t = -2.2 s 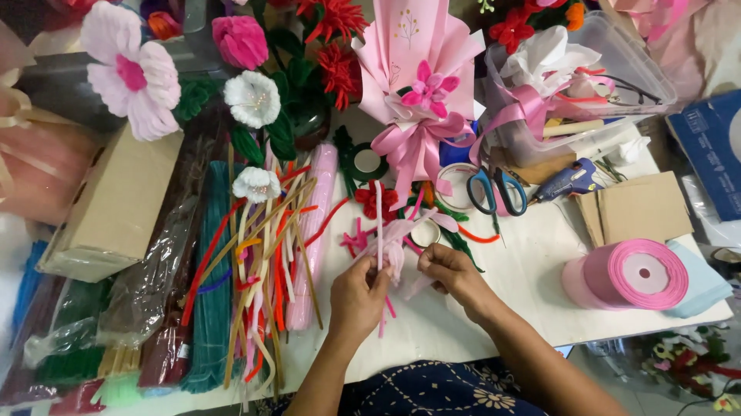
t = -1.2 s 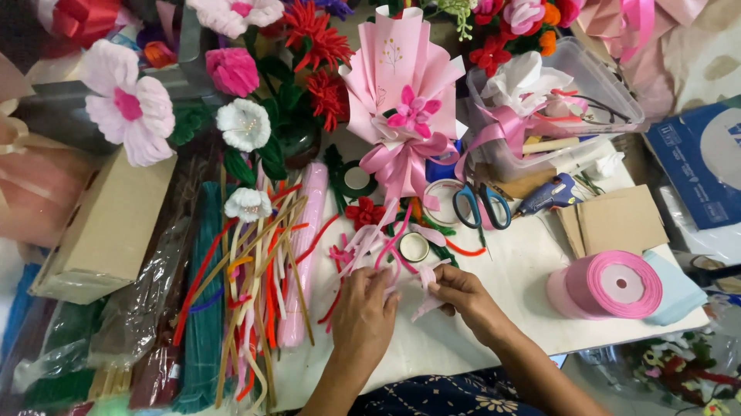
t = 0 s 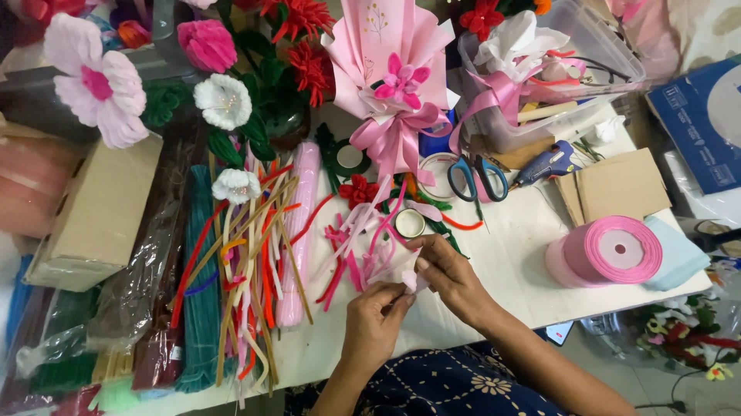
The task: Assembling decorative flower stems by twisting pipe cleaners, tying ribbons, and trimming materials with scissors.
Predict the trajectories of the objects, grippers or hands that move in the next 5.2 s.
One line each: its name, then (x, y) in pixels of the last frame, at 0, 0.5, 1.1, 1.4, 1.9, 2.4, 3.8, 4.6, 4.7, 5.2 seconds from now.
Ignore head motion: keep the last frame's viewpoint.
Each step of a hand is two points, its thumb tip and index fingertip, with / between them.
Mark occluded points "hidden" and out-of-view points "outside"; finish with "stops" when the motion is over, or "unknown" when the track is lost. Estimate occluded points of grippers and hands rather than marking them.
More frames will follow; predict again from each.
light pink pipe cleaner petals: (409, 277) (396, 274) (359, 273) (304, 280) (292, 289) (356, 271) hidden hidden hidden hidden
pile of multicolored pipe cleaners: (248, 266) (248, 266) (248, 266) (248, 266) (248, 266) (248, 266) (234, 277) (246, 273) stops
left hand: (411, 298)/(411, 284) (400, 290)/(400, 291) (369, 288)/(373, 286) (325, 290)/(324, 277) (313, 297)/(310, 283) (358, 286)/(353, 274) (185, 288)/(184, 272) (230, 256)/(225, 260) (228, 262)/(222, 264) (254, 276)/(244, 269)
right hand: (419, 259)/(406, 248) (405, 283)/(409, 288) (419, 259)/(413, 252) (411, 245)/(403, 236) (347, 255)/(343, 251) (370, 246)/(360, 232) (381, 254)/(370, 247) (376, 270)/(366, 265) stops

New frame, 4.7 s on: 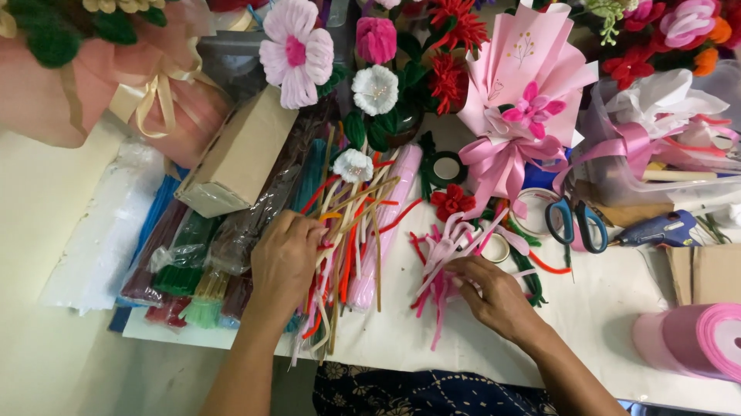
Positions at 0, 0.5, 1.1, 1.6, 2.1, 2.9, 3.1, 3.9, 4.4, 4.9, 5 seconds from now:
long hot pink pipe cleaners: hidden hidden (317, 228) (349, 300) (506, 314) (556, 317) (607, 308) (506, 255) (497, 258) (463, 286) (457, 284)
pile of multicolored pipe cleaners: (336, 245) (341, 247) (340, 239) (330, 247) (349, 236) (345, 232) (339, 233) (341, 237) stops
left hand: (324, 230)/(318, 231) (346, 249)/(339, 240) (304, 238)/(315, 236) (367, 364)/(369, 341) (396, 343)/(395, 314) (396, 249)/(408, 255) (363, 246)/(374, 232) (363, 255)/(383, 242) (362, 232)/(363, 207) (437, 276)/(445, 253) (428, 268)/(451, 273)
right hand: (453, 279)/(443, 270) (451, 280)/(441, 271) (446, 282)/(436, 273) (369, 304)/(358, 275) (494, 312)/(480, 309) (560, 329)/(543, 325) (606, 317)/(589, 311) (498, 266)/(493, 246) (495, 270)/(480, 252) (505, 285)/(472, 289) (494, 284)/(464, 288)

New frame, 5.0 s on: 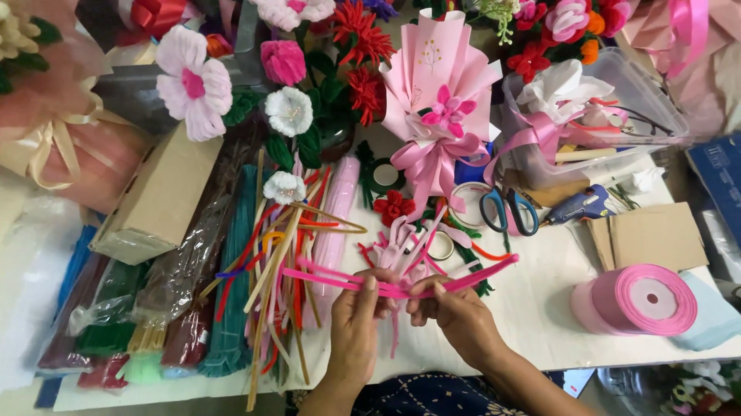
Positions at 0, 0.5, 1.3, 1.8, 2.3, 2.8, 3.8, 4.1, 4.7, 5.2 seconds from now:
blue-handled scissors: (505, 201) (505, 201) (505, 201) (505, 201) (505, 201) (498, 196) (446, 315) (438, 320) (452, 294) (448, 286)
long hot pink pipe cleaners: (402, 291) (401, 293) (386, 283) (379, 280) (361, 281) (349, 285) (348, 260) (350, 260) (376, 278) (385, 278)
left hand: (371, 280)/(395, 281) (378, 280)/(394, 285) (374, 275)/(408, 267) (378, 277)/(403, 297) (350, 267)/(369, 285) (343, 274)/(360, 283) (339, 256)/(362, 253) (339, 255)/(362, 250) (365, 276)/(389, 270) (367, 293)/(371, 281)
right hand: (436, 285)/(410, 294) (432, 282)/(412, 292) (404, 303)/(416, 334) (394, 317)/(412, 328) (424, 274)/(417, 269) (493, 206)/(510, 195) (472, 363)/(435, 348) (469, 331)/(431, 367) (487, 303)/(435, 343) (472, 300)/(437, 328)

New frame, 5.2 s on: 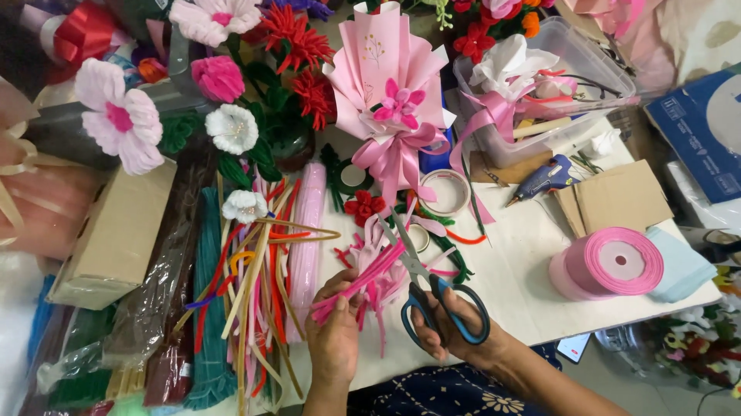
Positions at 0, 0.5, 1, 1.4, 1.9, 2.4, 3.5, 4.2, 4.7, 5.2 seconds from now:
blue-handled scissors: (424, 280) (415, 297) (414, 309) (412, 312) (413, 310) (412, 311) (409, 288) (415, 286) (416, 284) (475, 212)
long hot pink pipe cleaners: (360, 281) (372, 276) (380, 284) (378, 282) (376, 282) (374, 283) (389, 271) (386, 272) (379, 275) (365, 289)
left hand: (344, 299)/(347, 287) (343, 282)/(352, 256) (377, 282)/(381, 284) (386, 289)/(383, 288) (388, 290)/(387, 293) (388, 292)/(392, 293) (382, 274)/(390, 288) (384, 269)/(389, 285) (369, 268)/(380, 278) (349, 281)/(361, 274)
right hand: (448, 290)/(418, 323) (421, 325)/(413, 331) (410, 334)/(426, 328) (409, 334)/(408, 324) (415, 333)/(409, 326) (415, 335)/(424, 335) (415, 311)/(414, 311) (419, 306)/(432, 314) (418, 307)/(412, 308) (480, 223)/(493, 242)

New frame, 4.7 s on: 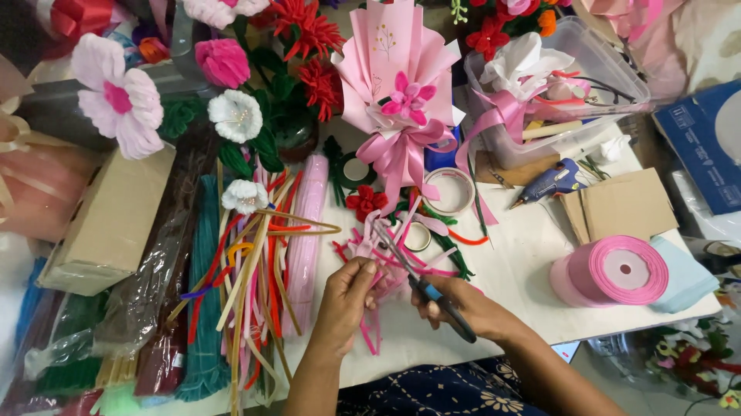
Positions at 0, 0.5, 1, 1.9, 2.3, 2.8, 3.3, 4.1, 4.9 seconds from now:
blue-handled scissors: (420, 283) (465, 216) (473, 198) (498, 209) stops
long hot pink pipe cleaners: (382, 273) (361, 287) (336, 299) (359, 288) (375, 279) (402, 278) (410, 291) (393, 318) (393, 318)
light pink pipe cleaner petals: hidden hidden hidden hidden hidden hidden hidden (404, 314) (325, 313)
small tape roll: (416, 236) (416, 236) (416, 236) (416, 236) (416, 236) (416, 242) (416, 283) stops
dark green pipe cleaner stem: (453, 252) (453, 252) (453, 252) (453, 252) (453, 252) (430, 228) (427, 235) (437, 261) (437, 261)
left hand: (373, 265)/(383, 276) (352, 277)/(364, 271) (336, 282)/(348, 276) (352, 269)/(360, 260) (370, 251)/(376, 239) (376, 256)/(374, 241) (376, 262)/(380, 242) (399, 318)/(399, 299) (337, 317)/(340, 299)
right hand: (422, 308)/(415, 308) (487, 224)/(499, 244) (507, 205)/(518, 197) (453, 230)/(449, 219) (413, 276)/(411, 272) (434, 250)/(426, 234) (439, 251)/(441, 242) (415, 314)/(400, 310) (430, 258)/(424, 252)

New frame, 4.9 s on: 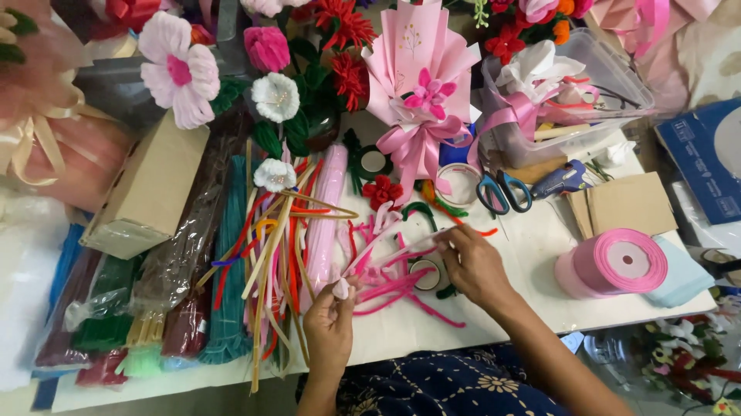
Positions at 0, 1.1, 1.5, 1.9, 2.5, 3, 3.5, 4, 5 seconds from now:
white thread spool: hidden (418, 215) (443, 174) (428, 200) (458, 183) (481, 181) stops
left hand: (353, 293)/(356, 277) (396, 255)/(382, 228) (409, 259)/(395, 227) (443, 232)/(446, 234) (416, 169)/(424, 173) (377, 108)/(395, 110) (356, 215)/(366, 214) (448, 175)/(452, 171) (335, 205)/(339, 205)
right hand: (442, 244)/(435, 240) (419, 210)/(406, 199) (457, 173)/(445, 160) (434, 193)/(416, 183) (470, 174)/(461, 167) (441, 159)/(440, 171) (480, 69)/(482, 90) (440, 25)/(426, 61) (500, 100)/(492, 111)

